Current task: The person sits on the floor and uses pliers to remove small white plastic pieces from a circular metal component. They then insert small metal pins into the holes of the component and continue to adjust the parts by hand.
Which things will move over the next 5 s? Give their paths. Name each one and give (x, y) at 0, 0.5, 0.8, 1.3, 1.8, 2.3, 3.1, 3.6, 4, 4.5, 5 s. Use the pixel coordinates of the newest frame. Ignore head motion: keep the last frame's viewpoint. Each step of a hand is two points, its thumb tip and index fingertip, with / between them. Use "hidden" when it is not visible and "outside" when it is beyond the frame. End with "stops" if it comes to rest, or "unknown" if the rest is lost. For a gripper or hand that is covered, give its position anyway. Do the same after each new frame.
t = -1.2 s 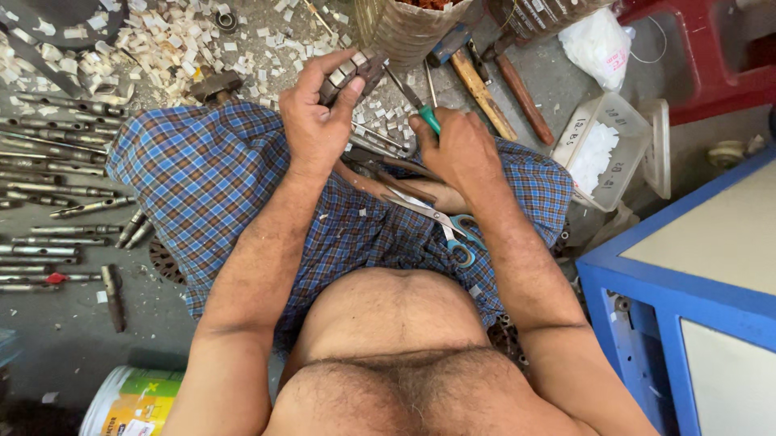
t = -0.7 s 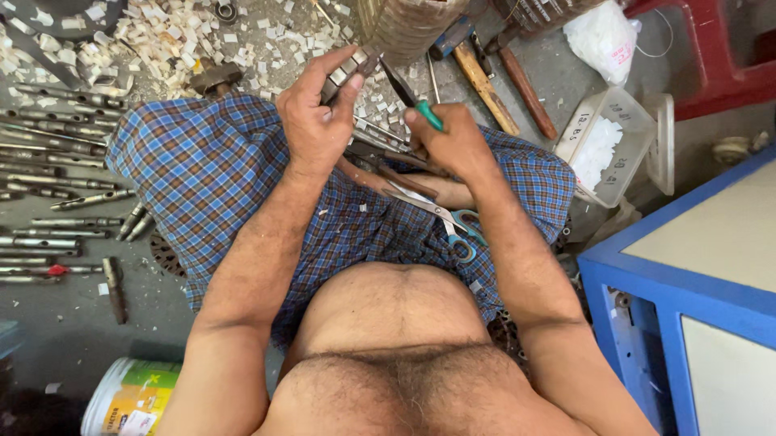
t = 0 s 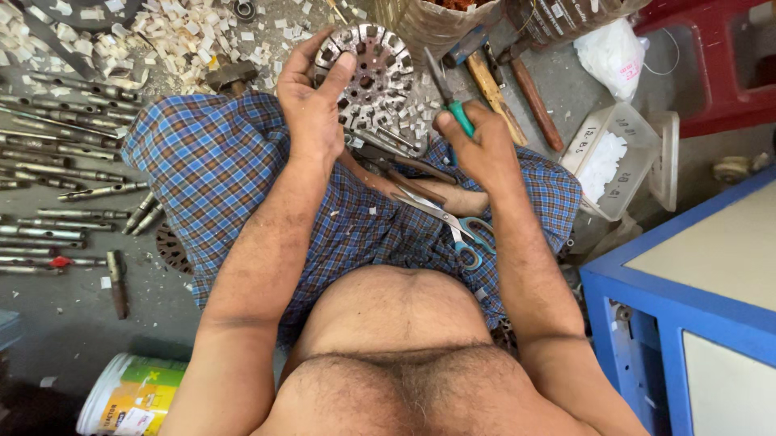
grey slotted metal stator disc: (366, 75) (396, 106) (396, 106) (412, 98) (427, 78) (422, 87) (366, 75) (223, 167) (116, 291) outside hidden
green-handled pliers: (452, 103) (457, 65) (456, 66) (474, 73) (493, 64) (465, 95) (433, 124) (425, 121) (431, 120) (440, 117) (432, 110)
left hand: (349, 62)/(332, 32) (377, 77)/(382, 54) (378, 81)/(380, 60) (393, 84)/(398, 73) (407, 97)/(396, 92) (407, 108)/(397, 82) (331, 45)/(337, 42) (155, 141)/(180, 138) (37, 250)/(58, 240) outside outside
right hand: (438, 117)/(447, 131) (441, 97)/(439, 80) (451, 88)/(442, 81) (460, 85)/(455, 79) (471, 88)/(470, 75) (449, 106)/(451, 109) (428, 150)/(437, 135) (424, 141)/(433, 126) (434, 131)/(443, 116) (439, 126)/(450, 116) (435, 118)/(447, 111)

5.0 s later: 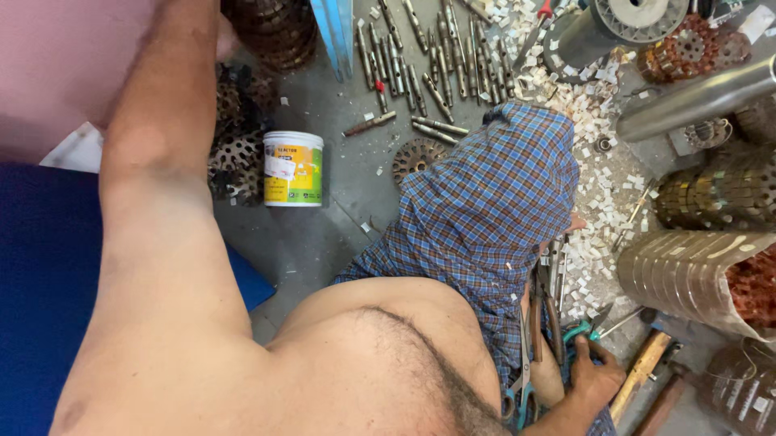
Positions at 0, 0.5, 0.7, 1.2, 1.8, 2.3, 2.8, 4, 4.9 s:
green-handled pliers: (583, 329) (588, 317) (591, 315) (590, 316) (589, 318) (586, 323) (577, 324) (590, 330) (606, 304)
rusty orange slotted stator disc: (420, 162) (420, 162) (420, 162) (420, 162) (420, 162) (424, 137) (440, 102) (658, 270) (654, 251)
left hand: (282, 15)/(261, 2) (301, 65)/(281, 52) (306, 72)/(286, 59) (316, 77)/(293, 62) (406, 151)/(410, 113) (427, 148)/(418, 123) (428, 95)/(430, 94) (664, 264)/(671, 246) (649, 202)/(665, 220)
right hand: (579, 336)/(589, 344) (583, 326)/(594, 331) (585, 324)/(597, 328) (583, 326)/(596, 327) (583, 328)/(596, 330) (581, 332)/(593, 334) (571, 330)/(585, 330) (596, 342)/(605, 340) (573, 316)/(583, 309)

